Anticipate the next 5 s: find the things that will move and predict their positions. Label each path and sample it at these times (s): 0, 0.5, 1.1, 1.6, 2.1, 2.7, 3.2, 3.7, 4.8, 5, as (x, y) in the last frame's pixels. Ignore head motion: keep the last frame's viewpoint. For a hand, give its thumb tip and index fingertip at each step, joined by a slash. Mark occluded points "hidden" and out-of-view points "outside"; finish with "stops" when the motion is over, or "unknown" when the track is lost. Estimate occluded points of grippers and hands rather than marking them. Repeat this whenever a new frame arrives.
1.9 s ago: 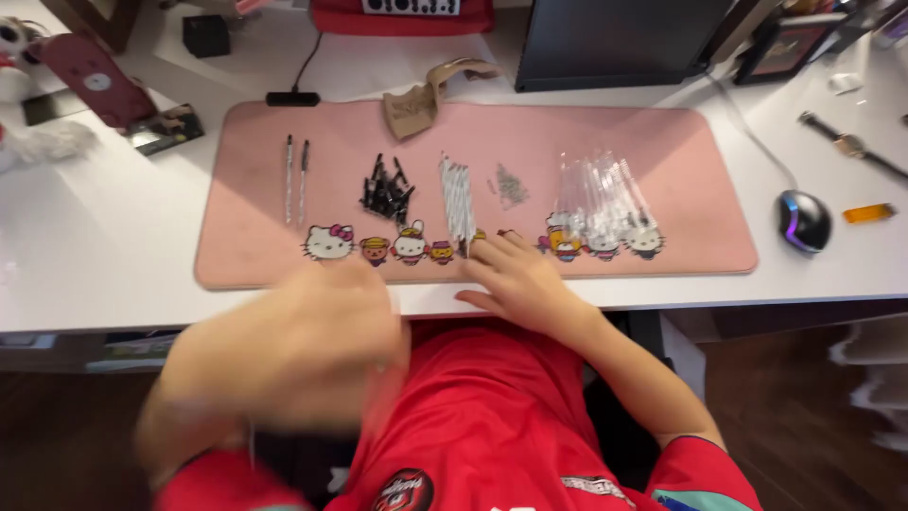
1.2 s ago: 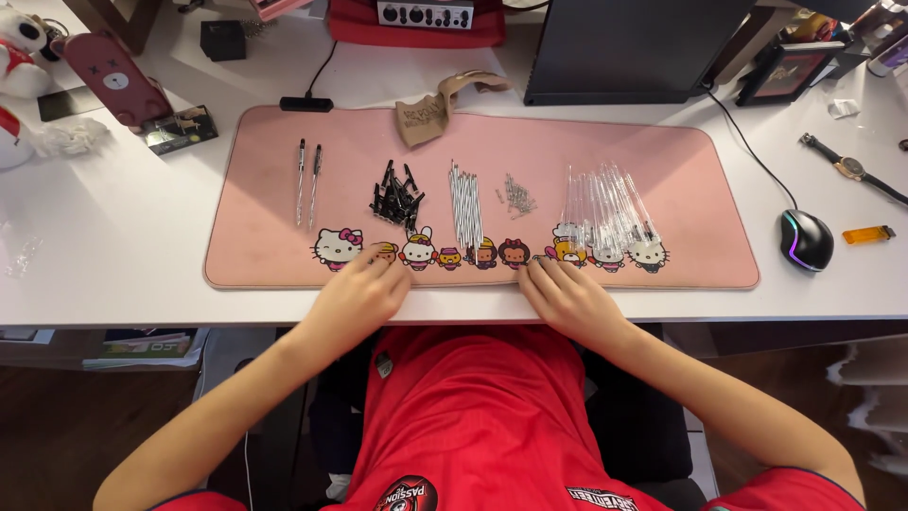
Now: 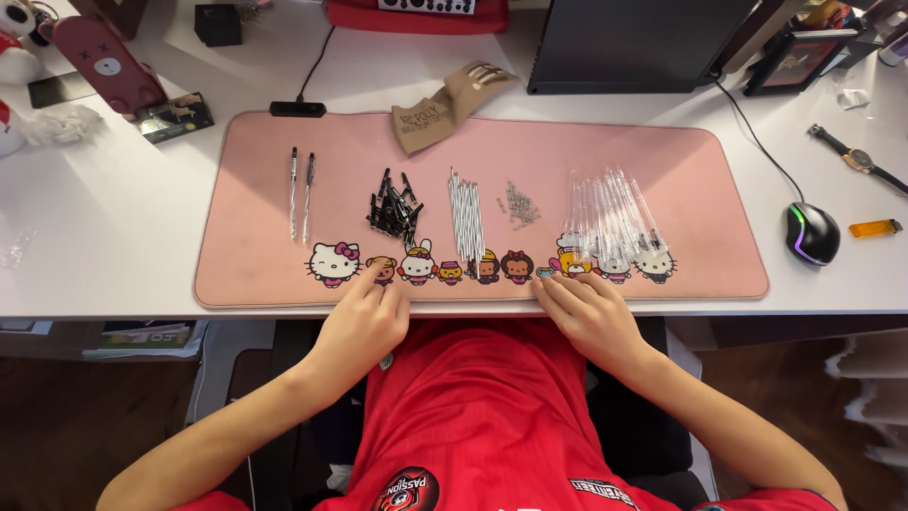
pile of clear pen barrels: (611, 214) (611, 214) (605, 212) (604, 193) (604, 179) (604, 183) (604, 183) (605, 188) (605, 198) (605, 199)
left hand: (387, 296)/(391, 302) (387, 294)/(390, 297) (410, 73)/(412, 78) (408, 89)/(408, 91) (408, 89)/(408, 91) (410, 98)/(410, 104) (410, 97)/(409, 104) (569, 147)/(575, 114) (647, 144)/(637, 141) (641, 130)/(635, 131)
right hand: (549, 297)/(539, 290) (547, 295)/(544, 287) (557, 222)/(600, 172) (560, 193)/(593, 150) (561, 175)/(591, 135) (553, 234)/(573, 181) (565, 208)/(572, 163) (634, 212)/(643, 176) (615, 195)/(633, 162) (615, 193)/(631, 161)

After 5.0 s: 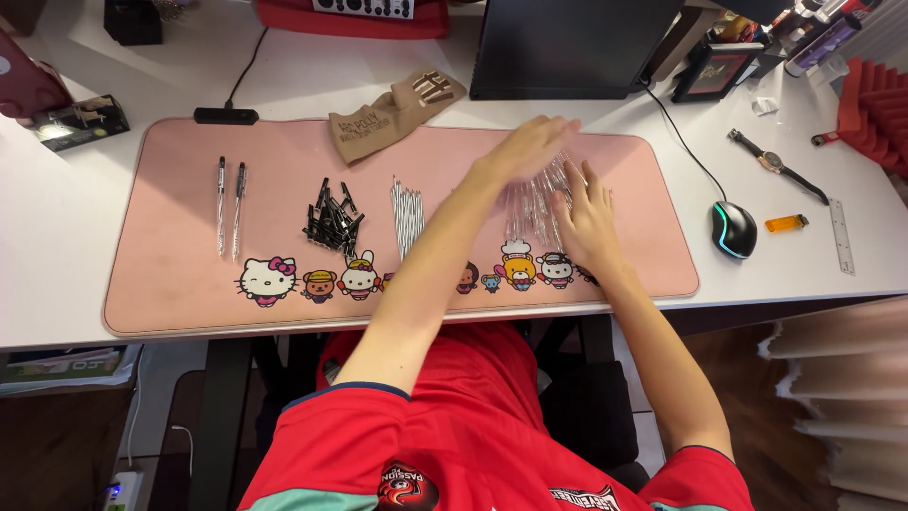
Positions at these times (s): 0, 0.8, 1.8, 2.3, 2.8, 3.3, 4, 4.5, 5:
tan sock with logo: (397, 114) (397, 114) (397, 114) (379, 111) (372, 124) (379, 121) (409, 101) (399, 99) (446, 109)
single clear pen barrel: hidden hidden hidden (373, 89) (325, 72) (275, 53) (369, 96) outside (404, 24)
left hand: (576, 131)/(572, 133) (378, 85)/(369, 81) (299, 83)/(305, 89) (360, 111)/(369, 122) (340, 117)/(346, 119) (273, 74)/(292, 80) (401, 125)/(378, 68) (310, 10)/(313, 3) (378, 75)/(396, 63)
right hand: (555, 193)/(569, 162) (495, 151)/(519, 149) (501, 136)/(508, 117) (399, 93)/(387, 83) (377, 79)/(376, 71) (390, 113)/(389, 112) (413, 49)/(411, 55) (429, 133)/(427, 138) (483, 114)/(456, 99)

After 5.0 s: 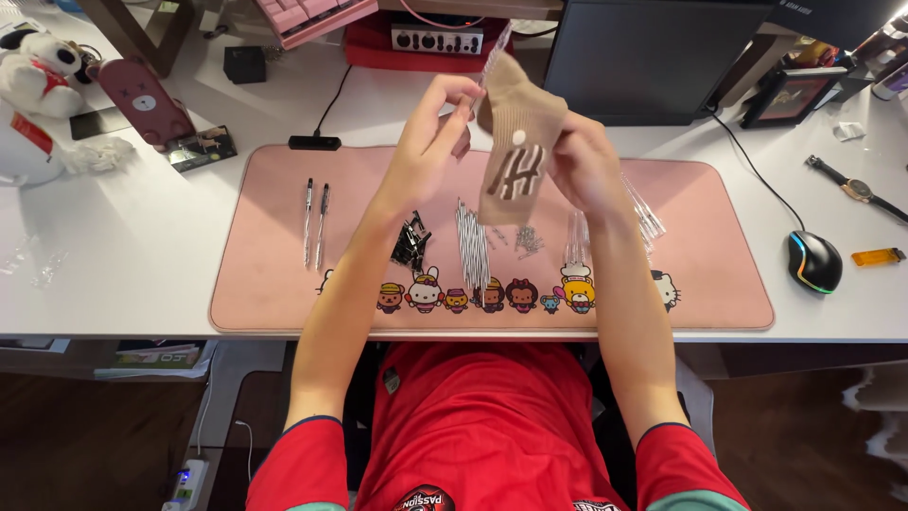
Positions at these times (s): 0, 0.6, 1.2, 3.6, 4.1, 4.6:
tan sock with logo: (519, 138) (523, 165) (509, 161) (577, 166) (577, 164) (569, 164)
single clear pen barrel: (491, 64) (520, 133) (526, 126) (621, 124) (621, 124) (606, 128)
left hand: (463, 109)/(480, 98) (495, 143)/(494, 137) (489, 146)/(486, 143) unknown
right hand: (555, 142)/(530, 129) (500, 138)/(501, 133) (493, 136)/(495, 129) (595, 137)/(564, 133) (571, 133)/(543, 133) (585, 130)/(558, 131)

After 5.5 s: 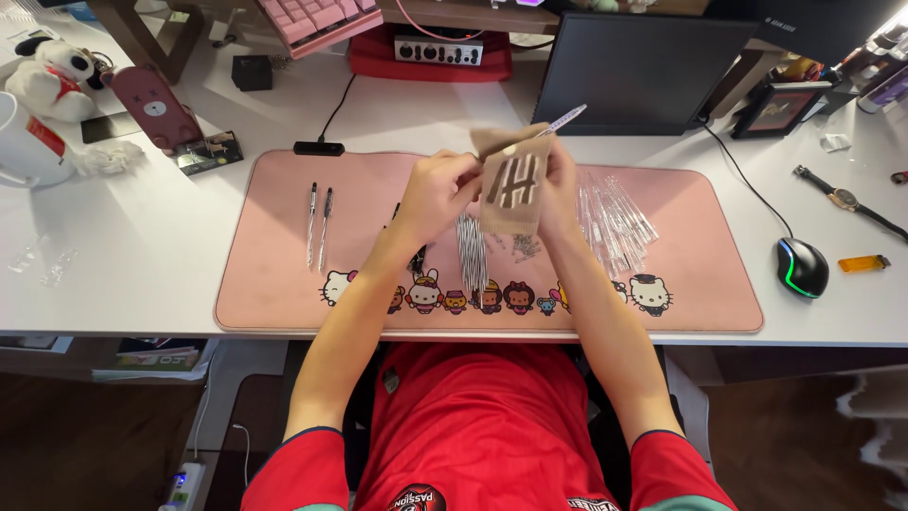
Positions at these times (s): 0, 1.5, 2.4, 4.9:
tan sock with logo: (514, 175) (525, 170) (492, 188) (479, 200)
single clear pen barrel: (536, 138) (521, 151) (514, 158) (504, 169)
left hand: (489, 173)/(478, 182) (487, 176)/(482, 180) (485, 169)/(498, 175) (488, 170)/(495, 182)
right hand: (518, 153)/(514, 145) (522, 145)/(517, 143) (494, 162)/(494, 151) unknown

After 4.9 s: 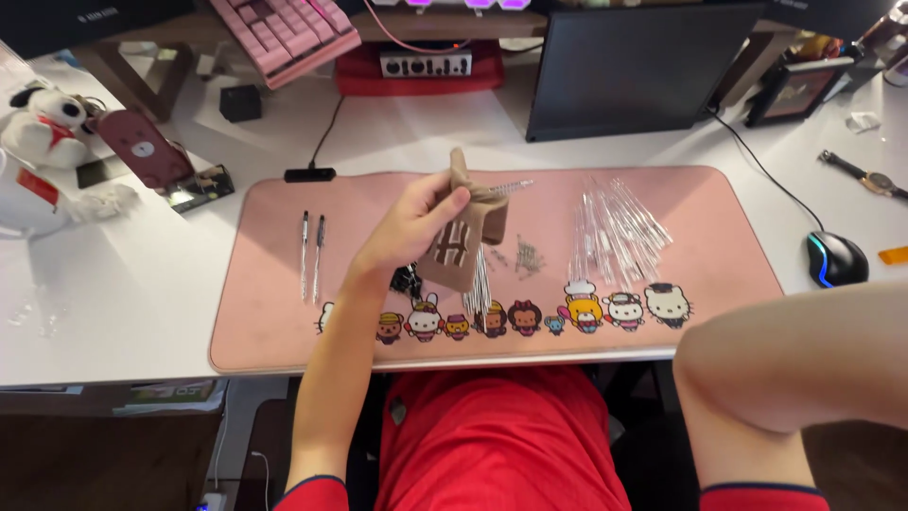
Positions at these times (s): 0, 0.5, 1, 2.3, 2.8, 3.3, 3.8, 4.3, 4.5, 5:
tan sock with logo: (465, 227) (454, 225) (453, 205) (491, 205) (499, 189) (507, 182) (518, 176) (534, 174) (526, 177) (518, 177)
single clear pen barrel: (490, 192) (481, 190) (466, 157) (513, 153) (513, 154) (511, 154) (497, 163) (499, 166) (492, 159) (478, 166)
left hand: (472, 195)/(481, 206) (466, 193)/(474, 206) (449, 169)/(473, 163) (469, 182)/(464, 177) (466, 178)/(460, 189) (463, 177)/(456, 191) (464, 180)/(456, 192) (465, 186)/(458, 186) (459, 179)/(458, 175) (468, 173)/(469, 169)

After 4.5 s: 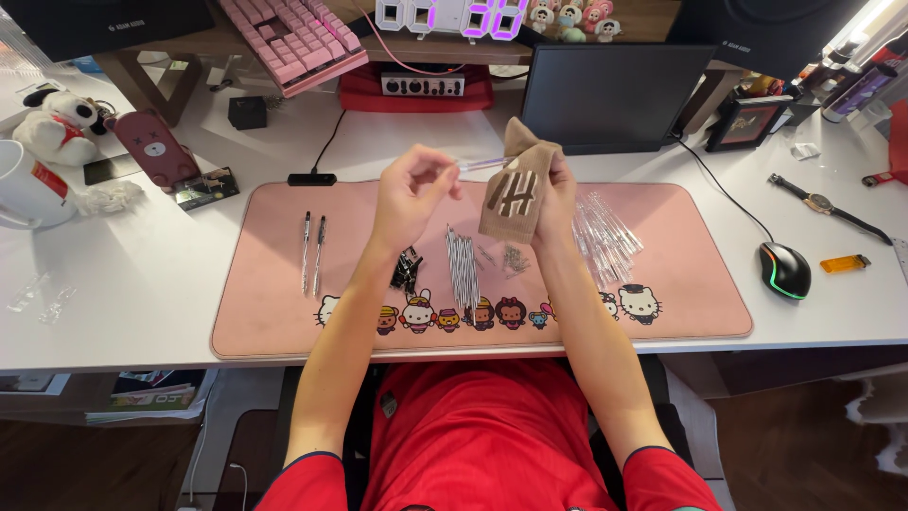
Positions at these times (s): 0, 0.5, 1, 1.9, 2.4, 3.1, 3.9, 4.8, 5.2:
tan sock with logo: (518, 182) (511, 182) (513, 184) (504, 192) (502, 192) (499, 196) (509, 208) (502, 208) (498, 210)
single clear pen barrel: (490, 163) (477, 169) (477, 172) (473, 180) (465, 176) (462, 171) (479, 181) (481, 187) (474, 191)
left hand: (462, 177)/(461, 173) (470, 172)/(470, 169) (473, 173)/(474, 175) (477, 184)/(476, 171) (465, 174)/(464, 168) (465, 174)/(463, 160) (472, 189)/(475, 177) (480, 198)/(481, 190) (480, 196)/(479, 188)
right hand: (538, 153)/(527, 162) (531, 157)/(524, 163) (533, 161)/(524, 161) (527, 167)/(515, 169) (517, 169)/(512, 171) (512, 163)/(508, 169) (503, 164)/(500, 177) (510, 175)/(504, 175) (503, 173)/(496, 174)

